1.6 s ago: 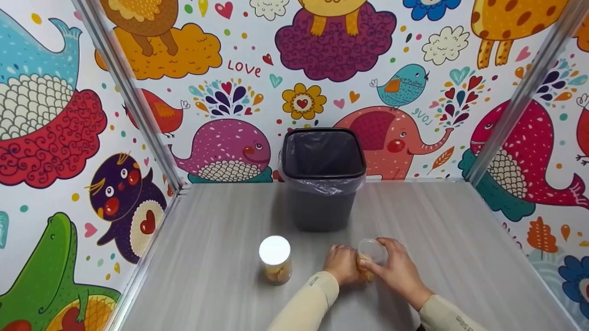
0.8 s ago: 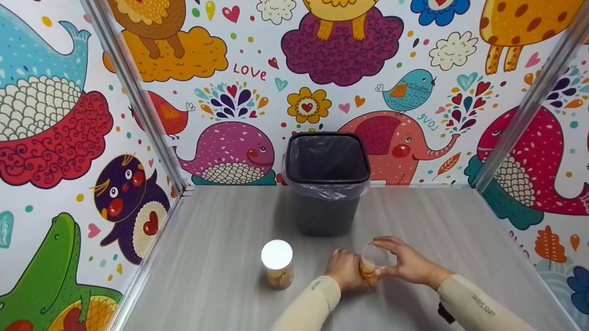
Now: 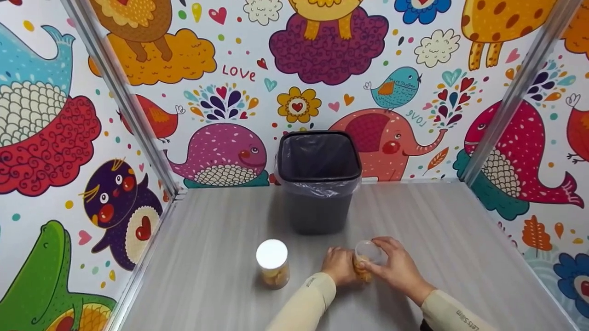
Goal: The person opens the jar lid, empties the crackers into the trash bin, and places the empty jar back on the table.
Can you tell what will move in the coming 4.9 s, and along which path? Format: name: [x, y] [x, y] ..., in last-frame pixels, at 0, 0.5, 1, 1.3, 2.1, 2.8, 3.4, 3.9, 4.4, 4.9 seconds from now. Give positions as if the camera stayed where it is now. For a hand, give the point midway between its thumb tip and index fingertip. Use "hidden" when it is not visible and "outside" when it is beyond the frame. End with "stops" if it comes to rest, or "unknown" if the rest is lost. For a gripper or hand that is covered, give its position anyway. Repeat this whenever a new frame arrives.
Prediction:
clear round jar lid: [368, 251] [369, 250] [368, 250] [368, 251] [368, 250] [368, 250] [368, 250] [373, 244] [401, 242] [403, 259]
right hand: [366, 257] [365, 255] [366, 256] [366, 255] [366, 255] [363, 255] [366, 257] [371, 249] [399, 246] [402, 263]

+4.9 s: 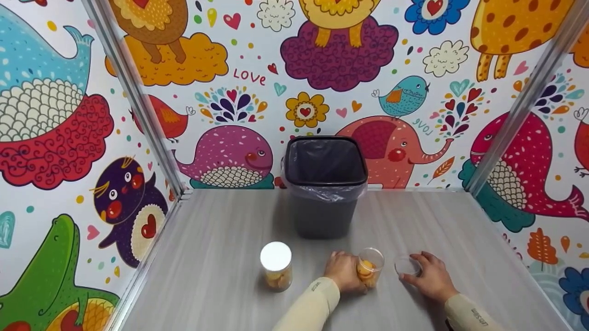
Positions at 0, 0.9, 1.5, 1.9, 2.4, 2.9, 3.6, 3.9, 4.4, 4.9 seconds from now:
clear plastic cracker jar: [368, 268] [369, 267] [369, 268] [368, 268] [369, 267] [369, 267] [365, 265] [358, 263] [345, 242] [283, 162]
left hand: [363, 286] [362, 285] [361, 286] [363, 286] [362, 285] [362, 285] [361, 284] [356, 282] [348, 257] [287, 178]
right hand: [406, 271] [405, 273] [408, 263] [390, 208] [360, 185] [355, 178] stops

